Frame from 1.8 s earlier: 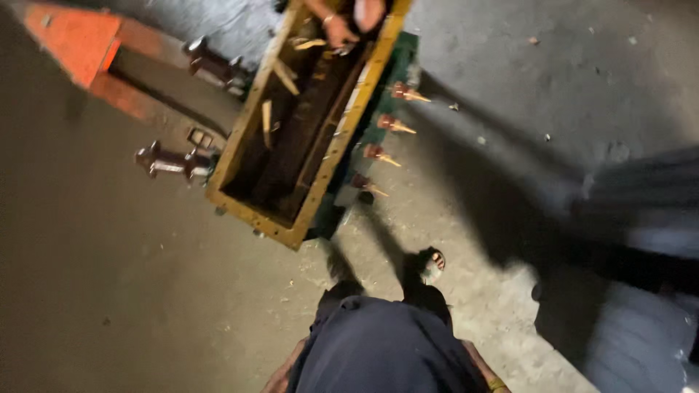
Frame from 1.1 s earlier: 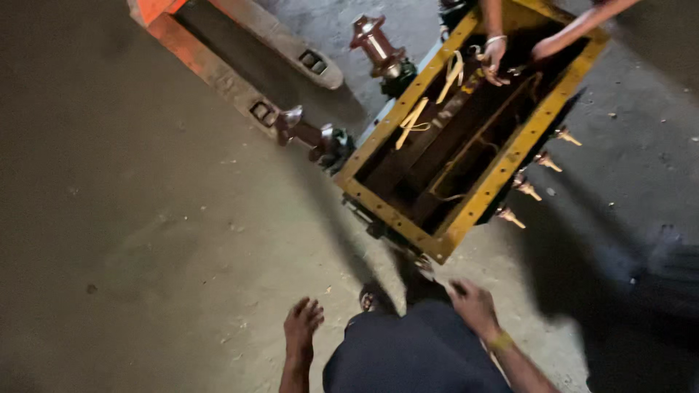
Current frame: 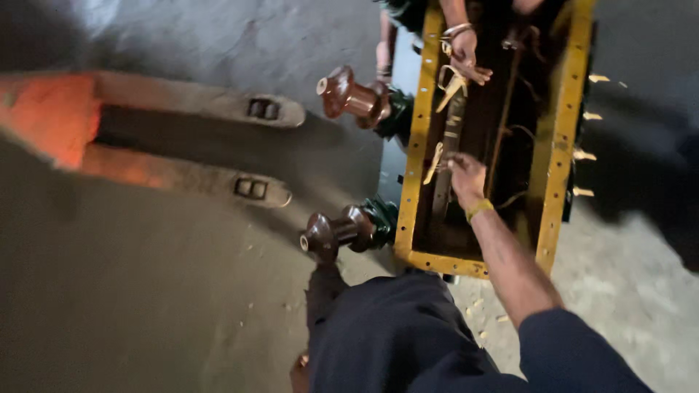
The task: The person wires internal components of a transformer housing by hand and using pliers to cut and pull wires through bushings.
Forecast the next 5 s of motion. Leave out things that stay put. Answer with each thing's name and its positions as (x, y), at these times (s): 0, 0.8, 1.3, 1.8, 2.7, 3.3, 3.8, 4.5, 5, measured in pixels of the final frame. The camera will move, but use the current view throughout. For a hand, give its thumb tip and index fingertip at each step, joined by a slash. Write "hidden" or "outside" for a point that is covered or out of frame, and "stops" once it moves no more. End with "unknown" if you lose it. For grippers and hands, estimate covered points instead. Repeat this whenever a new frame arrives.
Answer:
paper-wrapped lead wire: (435, 163) (435, 163) (435, 163) (435, 163) (400, 131) (383, 134) (369, 137) (385, 107) (396, 96)
left hand: (309, 343)/(310, 347) (215, 170)/(214, 171) (337, 144)/(339, 140) (432, 122)/(447, 114) (403, 117)/(408, 117) (393, 125)/(392, 121) (392, 137)/(391, 149) (420, 107)/(415, 115) (409, 84)/(421, 104)
right hand: (454, 164)/(452, 157) (390, 190)/(407, 182) (393, 203)/(399, 201) (365, 230)/(370, 232) (335, 163)/(337, 169) (346, 139)/(349, 146) (350, 122)/(360, 138) (386, 75)/(393, 92) (387, 89)/(399, 106)

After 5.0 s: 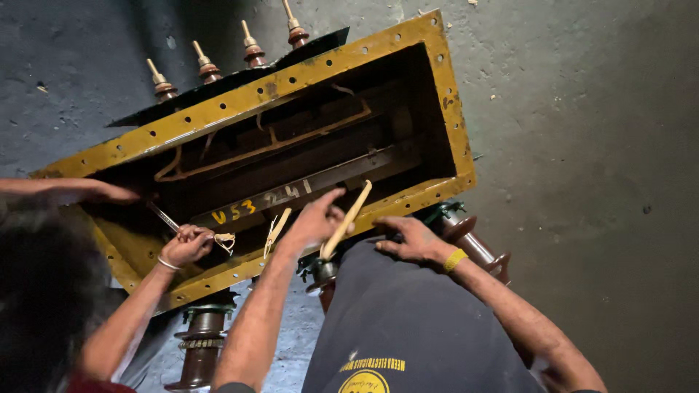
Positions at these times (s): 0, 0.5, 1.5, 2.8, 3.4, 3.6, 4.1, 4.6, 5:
paper-wrapped lead wire: (346, 222) (403, 203) (426, 231) (442, 241) (443, 234) (444, 238) (410, 265) (387, 260) (466, 243)
left hand: (342, 225)/(344, 196) (390, 193)/(407, 173) (414, 216)/(424, 196) (439, 245)/(456, 230) (430, 231)/(447, 224) (429, 233)/(447, 222) (426, 265)/(434, 228) (373, 208)/(373, 188) (381, 208)/(375, 194)
right hand: (378, 247)/(374, 220) (385, 243)/(385, 204) (520, 272)/(487, 281) (478, 261)/(497, 252) (540, 280)/(519, 254) (539, 290)/(516, 269) (483, 308)/(479, 272) (381, 238)/(377, 211) (429, 207)/(425, 200)

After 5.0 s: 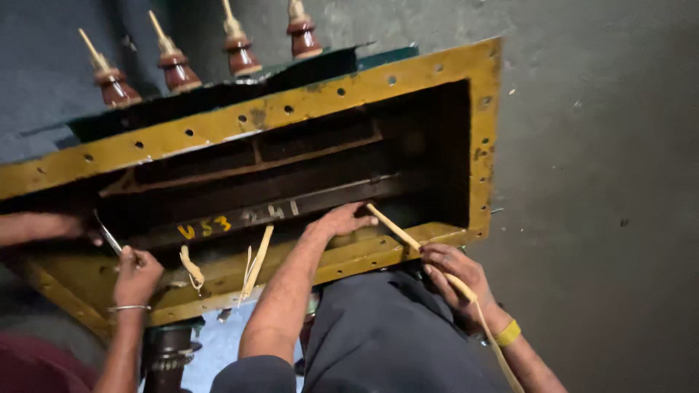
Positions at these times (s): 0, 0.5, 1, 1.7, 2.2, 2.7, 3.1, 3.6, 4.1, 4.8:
paper-wrapped lead wire: (459, 286) (448, 279) (459, 248) (453, 238) (440, 238) (367, 254) (403, 252) (381, 264) (381, 265) (385, 260)
left hand: (373, 222)/(369, 201) (374, 221)/(370, 202) (378, 214)/(368, 203) (378, 207)/(374, 207) (384, 207)/(378, 202) (384, 210)/(379, 200) (377, 214)/(376, 204) (381, 216)/(375, 209) (388, 214)/(382, 211) (375, 212)/(365, 201)
right hand: (427, 267)/(424, 257) (419, 252)/(416, 244) (432, 223)/(427, 212) (434, 216)/(430, 202) (426, 221)/(421, 205) (382, 239)/(386, 234) (392, 240)/(399, 225) (386, 251)/(385, 230) (388, 248)/(390, 228) (397, 248)/(394, 226)

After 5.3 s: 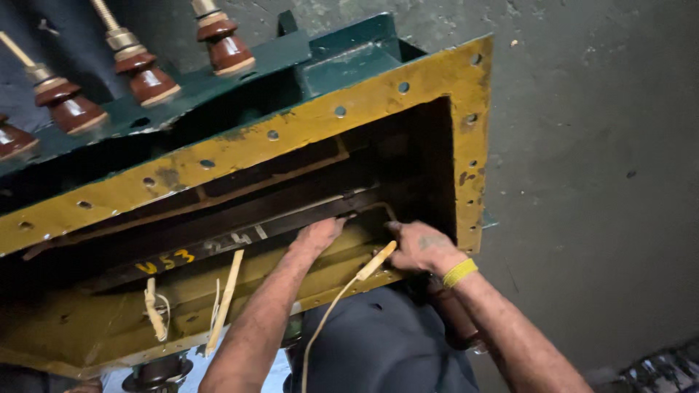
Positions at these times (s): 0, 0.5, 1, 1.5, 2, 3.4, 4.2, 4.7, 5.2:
paper-wrapped lead wire: (376, 262) (362, 261) (364, 229) (360, 259) (379, 289) (429, 293) (408, 333) (420, 324) (434, 241)
left hand: (351, 215)/(347, 196) (352, 208)/(351, 194) (349, 211)/(341, 212) (379, 221)/(363, 207) (404, 222)/(400, 209) (398, 220)/(408, 208) (400, 243)/(410, 229) (383, 229)/(395, 217) (378, 214)/(390, 203)
right hand: (386, 248)/(392, 223) (378, 245)/(388, 238) (395, 220)/(394, 219) (379, 283)/(380, 244) (368, 296)/(379, 272) (417, 312)/(422, 289) (419, 288)/(429, 268) (408, 276)/(420, 250) outside

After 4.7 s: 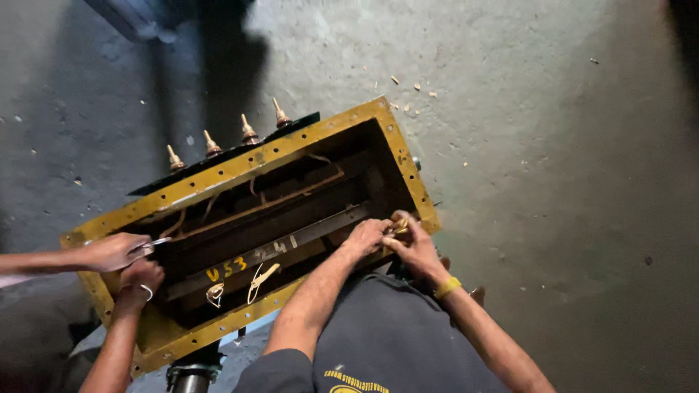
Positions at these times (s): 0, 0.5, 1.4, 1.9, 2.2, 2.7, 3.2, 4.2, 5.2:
paper-wrapped lead wire: (395, 230) (401, 203) (415, 246) (442, 250) (441, 251) (438, 282) stops
paper-wrapped lead wire: (261, 281) (261, 281) (261, 281) (261, 281) (261, 281) (261, 281) (261, 281) (252, 315) (313, 372)
short paper insulation sleeve: hidden hidden (448, 279) (497, 282) (496, 293) (481, 317) (440, 319) outside (338, 388)
left hand: (384, 238)/(391, 229) (381, 236)/(389, 227) (387, 226)/(389, 224) (389, 222)/(387, 220) (385, 223)/(387, 219) (347, 241)/(339, 225) (339, 344)/(331, 333) (246, 332)/(242, 332) outside
right hand: (395, 233)/(397, 215) (486, 254)/(490, 230) (436, 275)/(434, 265) (476, 274)/(472, 266) (472, 278)/(474, 264) (468, 322)/(466, 301) (441, 326)/(437, 313) outside/(363, 390) outside/(311, 373)

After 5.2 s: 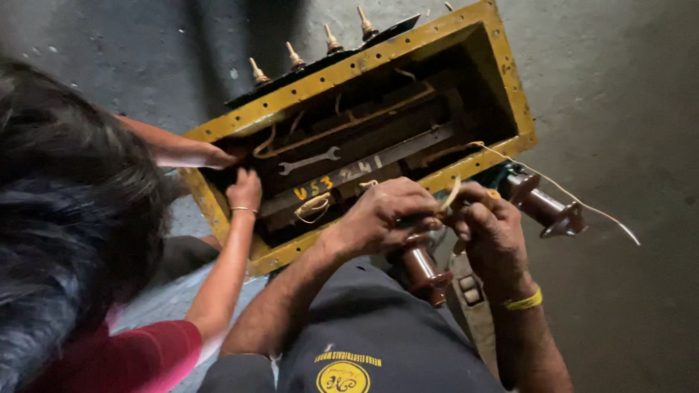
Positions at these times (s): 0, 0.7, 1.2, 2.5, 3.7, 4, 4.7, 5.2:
paper-wrapped lead wire: (450, 194) (392, 225) (393, 206) (368, 230) (373, 227) (351, 185) (361, 178) (355, 179)
short paper insulation sleeve: (493, 195) (441, 215) (467, 223) (397, 278) (389, 186) (350, 169) (359, 161) (355, 167)
left hand: (433, 233)/(440, 209) (383, 205)/(383, 193) (369, 207)/(383, 196) (369, 211)/(371, 187) (365, 191)/(366, 182) (363, 185)/(363, 187) (362, 182)/(358, 184) (371, 186)/(367, 187)
right hand: (467, 206)/(452, 191) (407, 223)/(400, 202) (432, 193)/(430, 178) (365, 259)/(371, 242) (381, 195)/(376, 171) (354, 178)/(343, 145) (358, 164)/(350, 146) (353, 169)/(346, 154)

